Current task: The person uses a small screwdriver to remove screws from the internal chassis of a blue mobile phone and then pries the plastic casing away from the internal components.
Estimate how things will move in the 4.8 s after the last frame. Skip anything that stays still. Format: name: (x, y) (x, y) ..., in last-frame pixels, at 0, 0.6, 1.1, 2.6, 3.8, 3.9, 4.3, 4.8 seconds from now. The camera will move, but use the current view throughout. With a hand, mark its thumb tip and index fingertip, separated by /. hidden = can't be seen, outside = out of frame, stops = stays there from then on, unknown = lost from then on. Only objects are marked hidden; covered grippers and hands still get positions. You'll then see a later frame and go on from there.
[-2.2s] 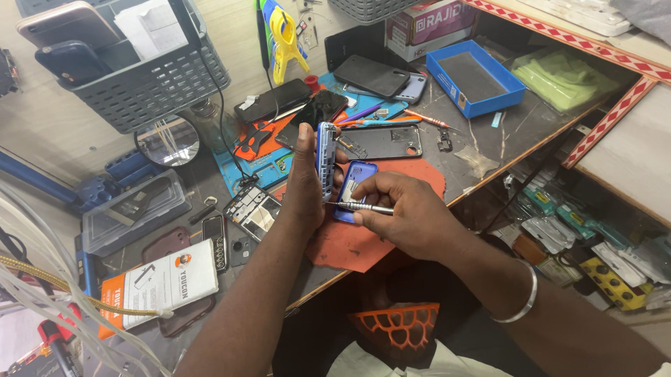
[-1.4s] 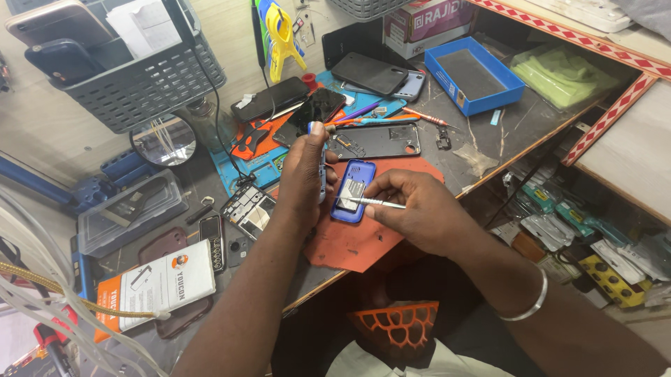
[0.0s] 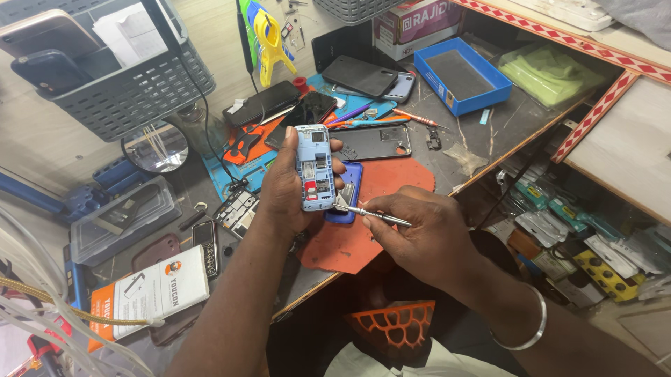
light blue phone chassis: (316, 168) (324, 164) (317, 161) (310, 161) (306, 158) stops
small silver screwdriver: (375, 215) (358, 203) (360, 203) (358, 197) (350, 194) stops
left hand: (284, 129)/(335, 143) (305, 141)/(337, 143) (296, 140)/(331, 141) (281, 140)/(323, 141) (280, 149)/(319, 139) stops
right hand: (367, 220)/(368, 208) (359, 205)/(367, 217) (357, 209)/(356, 198) (349, 199)/(354, 197) (349, 201)/(343, 190) (348, 201)/(345, 189) (348, 194)/(349, 186) (348, 192)/(363, 206)

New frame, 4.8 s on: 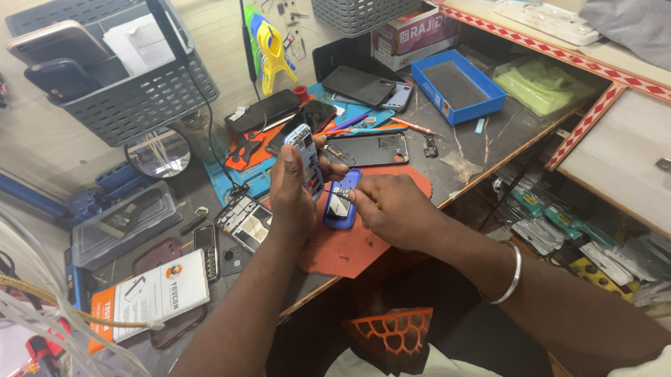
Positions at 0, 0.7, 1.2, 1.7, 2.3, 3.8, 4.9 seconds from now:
small silver screwdriver: (350, 195) (352, 195) (351, 196) (349, 197) (350, 197) (353, 195) (369, 190)
right hand: (349, 196)/(362, 211) (348, 200)/(346, 195) (349, 198)/(351, 199) (341, 200)/(355, 210) (349, 199)/(352, 198) (340, 203)/(352, 187) (363, 198)/(366, 183)

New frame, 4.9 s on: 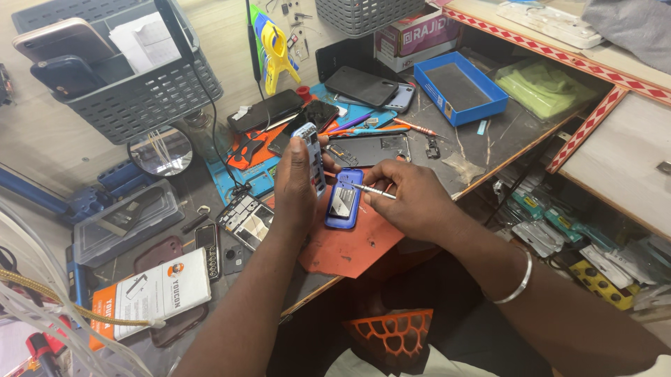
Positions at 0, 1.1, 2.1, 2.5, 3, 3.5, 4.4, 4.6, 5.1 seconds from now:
light blue phone chassis: (313, 159) (318, 167) (311, 161) (312, 162) (316, 160) (311, 158) (322, 167) (322, 170) (319, 159)
small silver screwdriver: (371, 190) (373, 166) (358, 183) (358, 184) (360, 181) (359, 181) (365, 169) (380, 158) (361, 168)
left hand: (292, 142)/(326, 141) (289, 139)/(330, 146) (280, 141)/(324, 141) (279, 142)/(322, 140) (288, 145)/(328, 137) (323, 144)/(329, 150) (324, 185)/(328, 159) (327, 188)/(331, 162) (312, 148)/(314, 135)
right hand: (365, 198)/(369, 183) (382, 176)/(386, 175) (340, 190)/(343, 197) (335, 194)/(342, 200) (337, 190)/(339, 195) (338, 189)/(344, 196) (356, 174)/(351, 139) (371, 162)/(371, 135) (346, 176)/(344, 168)

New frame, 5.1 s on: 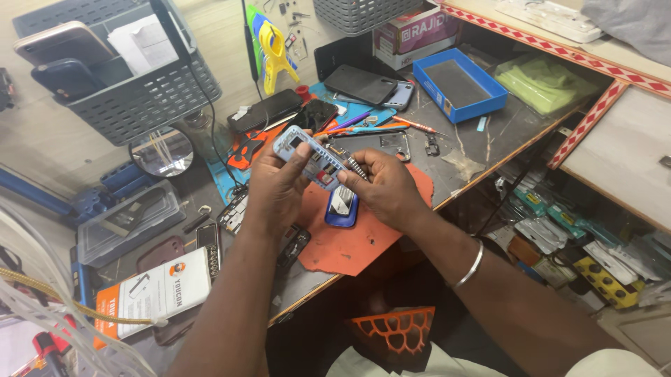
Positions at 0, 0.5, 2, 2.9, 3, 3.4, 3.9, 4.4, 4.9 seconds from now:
light blue phone chassis: (311, 158) (279, 154) (294, 154) (313, 169) (314, 169) (314, 171) (313, 172) (312, 170) (302, 161)
small silver screwdriver: (354, 167) (352, 169) (354, 189) (337, 211) (336, 213) (332, 218) (344, 209) (338, 209) (368, 163)
left hand: (304, 147)/(307, 134) (260, 131)/(297, 140) (271, 140)/(313, 147) (292, 148)/(322, 156) (294, 145)/(322, 154) (294, 149)/(322, 157) (293, 148)/(320, 155) (291, 148)/(316, 153) (280, 137)/(320, 138)
right hand: (340, 174)/(337, 166) (355, 186)/(362, 171) (355, 196)/(353, 183) (327, 201)/(326, 186) (331, 202)/(327, 189) (335, 196)/(327, 188) (328, 199)/(324, 187) (330, 193)/(327, 183) (376, 174)/(378, 161)

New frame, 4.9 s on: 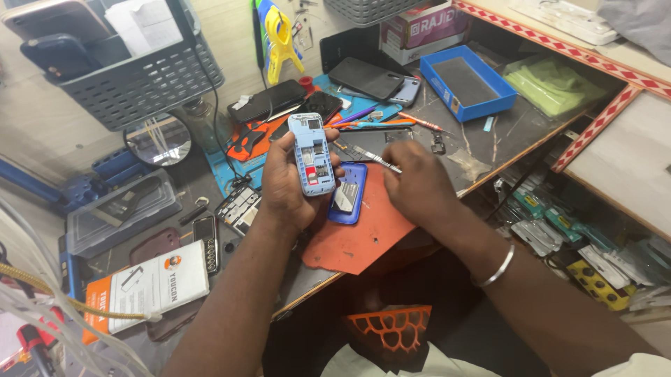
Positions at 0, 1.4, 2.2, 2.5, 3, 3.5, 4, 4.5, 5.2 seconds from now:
light blue phone chassis: (311, 154) (317, 156) (328, 152) (324, 149) (325, 151) (328, 153) (334, 157) (339, 158) (343, 167)
blue phone front casing with keypad: hidden hidden (324, 154) (321, 151) (319, 154) (322, 155) (327, 158) (334, 161) (337, 168)
left hand: (290, 128)/(331, 132) (290, 150)/(334, 128) (323, 145)/(324, 136) (323, 144)/(298, 115) (328, 142)/(299, 118) (333, 146)/(302, 120) (340, 150)/(312, 121) (343, 175)/(320, 116) (355, 192)/(333, 123)
right hand: (385, 171)/(389, 158) (377, 174)/(387, 162) (359, 178)/(351, 166) (349, 179)/(336, 168) (350, 180)/(340, 178) (354, 181)/(344, 189) (356, 177)/(352, 193) (354, 164)/(361, 189) (347, 145)/(331, 125)

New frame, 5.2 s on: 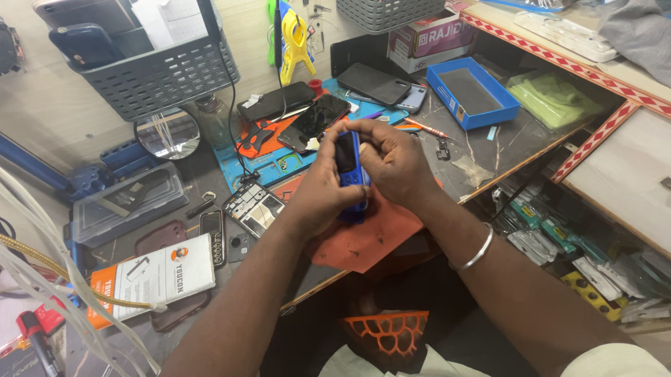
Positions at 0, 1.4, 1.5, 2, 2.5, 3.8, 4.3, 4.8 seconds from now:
light blue phone chassis: (355, 168) (343, 154) (342, 156) (344, 158) (344, 160) (346, 162) (352, 155) (368, 150)
blue phone front casing with keypad: (350, 169) (340, 156) (339, 157) (341, 160) (341, 162) (344, 165) (346, 156) (325, 159)
left hand: (366, 192)/(347, 124) (356, 161)/(322, 128) (353, 156)/(325, 131) (350, 153)/(332, 137) (346, 151)/(335, 142) (355, 176)/(336, 138) (357, 176)/(327, 126) (326, 171)/(325, 136)
right hand: (361, 146)/(347, 126) (369, 175)/(364, 171) (369, 177)/(364, 169) (367, 175)/(363, 169) (367, 174)/(361, 169) (363, 194)/(369, 165) (365, 186)/(357, 160) (395, 163)/(377, 157)

